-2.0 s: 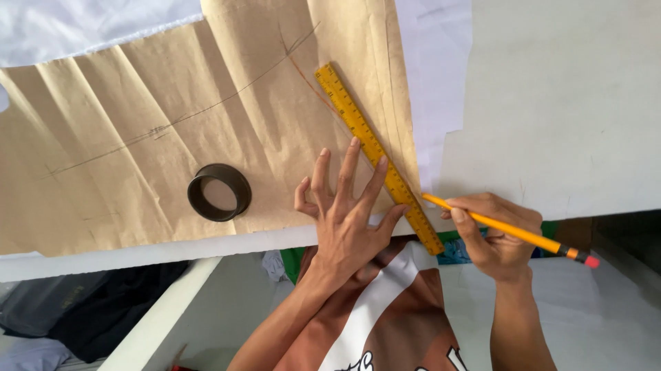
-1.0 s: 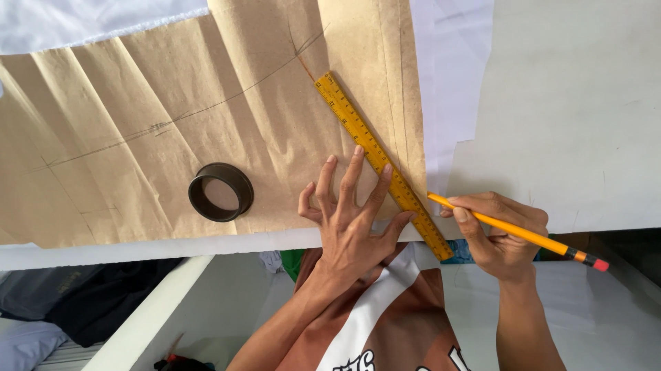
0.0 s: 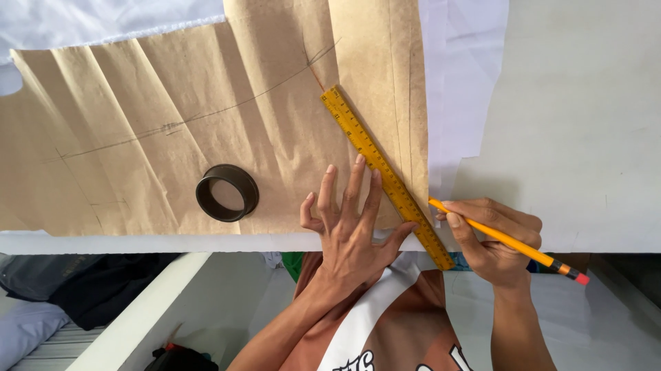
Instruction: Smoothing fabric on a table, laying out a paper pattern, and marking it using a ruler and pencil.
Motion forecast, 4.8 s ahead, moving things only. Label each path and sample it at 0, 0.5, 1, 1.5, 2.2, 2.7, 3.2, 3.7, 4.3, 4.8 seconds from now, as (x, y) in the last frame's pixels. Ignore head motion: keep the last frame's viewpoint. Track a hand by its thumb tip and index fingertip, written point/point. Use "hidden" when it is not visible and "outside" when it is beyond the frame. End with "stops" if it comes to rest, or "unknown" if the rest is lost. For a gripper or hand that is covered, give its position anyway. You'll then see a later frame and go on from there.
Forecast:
yellow ruler: (387, 178) (388, 178) (386, 178) (385, 179) (382, 183) (356, 155) (356, 149) (356, 149) (353, 155) (333, 138)
yellow pencil with red eraser: (509, 241) (511, 239) (510, 234) (505, 212) (507, 185) (506, 182) (504, 185) (503, 169) (487, 152) (488, 146)
brown paper pattern: (201, 134) (201, 134) (201, 134) (201, 134) (184, 136) (183, 133) (183, 132) (186, 132) (184, 142) (182, 138)
left hand: (419, 220)/(380, 172) (420, 217)/(377, 175) (420, 215)/(377, 174) (417, 215)/(376, 173) (411, 219)/(367, 172) (381, 188)/(344, 146) (381, 181)/(342, 142) (381, 182)/(343, 143) (378, 184)/(339, 144) (362, 170)/(320, 129)
right hand: (454, 210)/(450, 204) (454, 210)/(450, 203) (452, 205)/(447, 199) (439, 186)/(434, 178) (439, 175)/(430, 165) (448, 171)/(434, 159) (446, 173)/(434, 164) (440, 158)/(429, 157) (422, 138)/(433, 160) (421, 140)/(436, 161)

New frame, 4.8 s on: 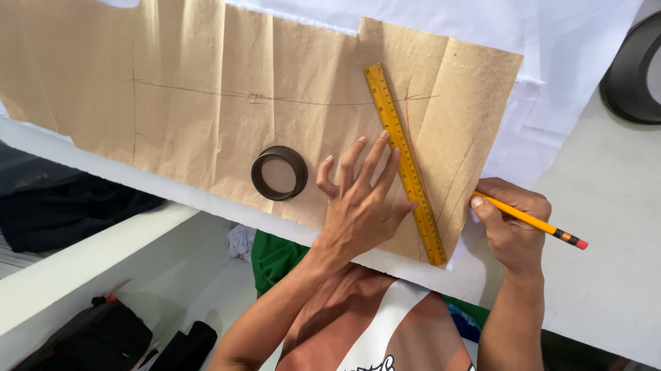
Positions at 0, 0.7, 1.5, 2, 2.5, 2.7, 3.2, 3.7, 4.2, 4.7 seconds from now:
yellow ruler: (405, 165) (407, 155) (405, 153) (403, 150) (403, 149) (402, 147) (401, 147) (400, 150) (398, 154) (391, 164)
yellow pencil with red eraser: (530, 220) (529, 218) (519, 196) (518, 196) (513, 186) (513, 179) (515, 177) (515, 162) (525, 162) (586, 275)
brown paper pattern: (258, 110) (258, 106) (252, 104) (253, 105) (252, 105) (250, 106) (250, 106) (249, 108) (244, 112) (202, 123)
left hand: (421, 200)/(396, 153) (418, 191)/(399, 144) (416, 190)/(399, 142) (408, 192)/(396, 140) (402, 193)/(398, 140) (402, 193)/(398, 140) (401, 195)/(398, 138) (402, 190)/(397, 140) (397, 198)/(397, 142) (391, 191)/(391, 153)
right hand: (477, 194)/(480, 216) (477, 193)/(469, 203) (471, 171)/(455, 160) (468, 170)/(455, 164) (467, 161)/(451, 149) (465, 153)/(452, 141) (465, 151)/(452, 141) (466, 133)/(453, 121) (482, 135)/(474, 112) (531, 260)/(531, 243)

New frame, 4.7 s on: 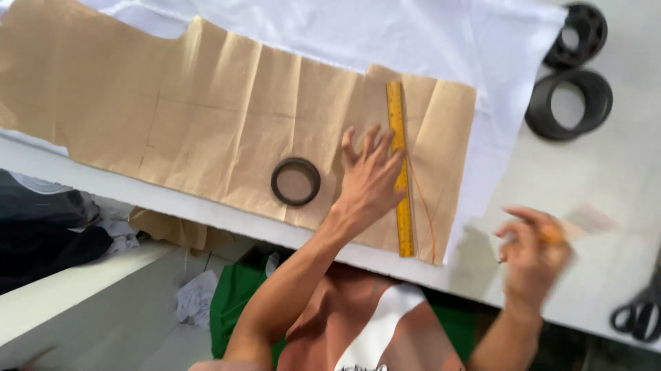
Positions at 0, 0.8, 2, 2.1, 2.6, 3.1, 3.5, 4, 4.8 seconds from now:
yellow ruler: (400, 169) (391, 157) (364, 140) (361, 139) (358, 135) stops
yellow pencil with red eraser: (558, 233) (441, 177) (557, 83) (564, 68) (492, 58) (470, 61) (466, 47) (460, 61) (453, 49)
brown paper pattern: (250, 134) (250, 134) (250, 134) (250, 134) (250, 134) (238, 126) stops
left hand: (400, 193)/(400, 159) (351, 233)/(356, 232) (420, 193)/(396, 143) (420, 190)/(392, 141) (418, 182)/(389, 137) (417, 178)/(389, 137) (416, 175)/(394, 137) (416, 174)/(395, 137) (416, 168)/(393, 132)
right hand: (518, 231)/(515, 218) (417, 204)/(431, 201) (545, 63)/(501, 86) (556, 45)/(508, 79) (469, 55)/(455, 52) (451, 65)/(434, 55) (451, 55)/(430, 59) (439, 71)/(418, 86) (426, 74)/(418, 91)

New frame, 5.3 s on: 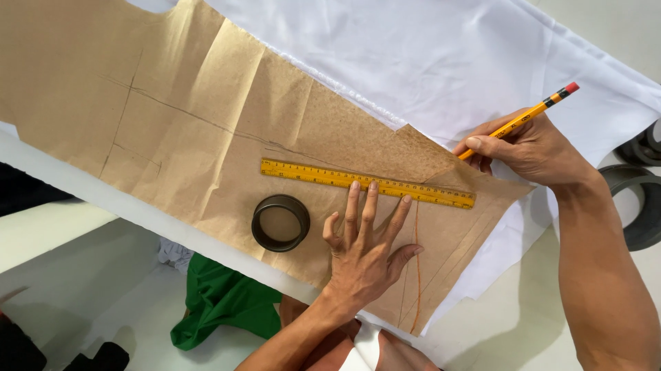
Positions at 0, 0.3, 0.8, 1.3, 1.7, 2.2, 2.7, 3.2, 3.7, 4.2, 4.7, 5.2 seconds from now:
yellow ruler: (368, 183) (368, 183) (365, 181) (360, 179) (360, 178) (360, 179) (357, 178) (344, 178) (339, 172) (340, 176) (340, 177) (300, 162)
yellow pencil with red eraser: (518, 122) (507, 118) (488, 102) (494, 105) (493, 107) (468, 99) (453, 97) (452, 107) (460, 109) (459, 112) (423, 100) (427, 101)
brown paper pattern: (229, 139) (232, 141) (235, 140) (240, 142) (240, 144) (242, 143) (246, 141) (244, 145) (244, 147) stops
left hand: (422, 244)/(409, 198) (420, 241)/(409, 197) (416, 243)/(406, 196) (409, 243)/(400, 196) (406, 243)/(399, 195) (404, 239)/(399, 195) (402, 245)/(392, 196) (388, 249)/(378, 194) (383, 244)/(374, 191) (379, 248)/(373, 191) (374, 252)/(369, 190) (350, 245)/(333, 181)
right hand: (468, 143)/(454, 152) (457, 139)/(444, 148) (436, 130)/(434, 149) (442, 130)/(433, 144) (442, 133)/(432, 141) (420, 128)/(413, 139) (406, 127)/(399, 134) (416, 136)/(404, 137) (421, 133)/(405, 133) (413, 136)/(402, 136) (381, 128)/(374, 124) (385, 129)/(376, 127)

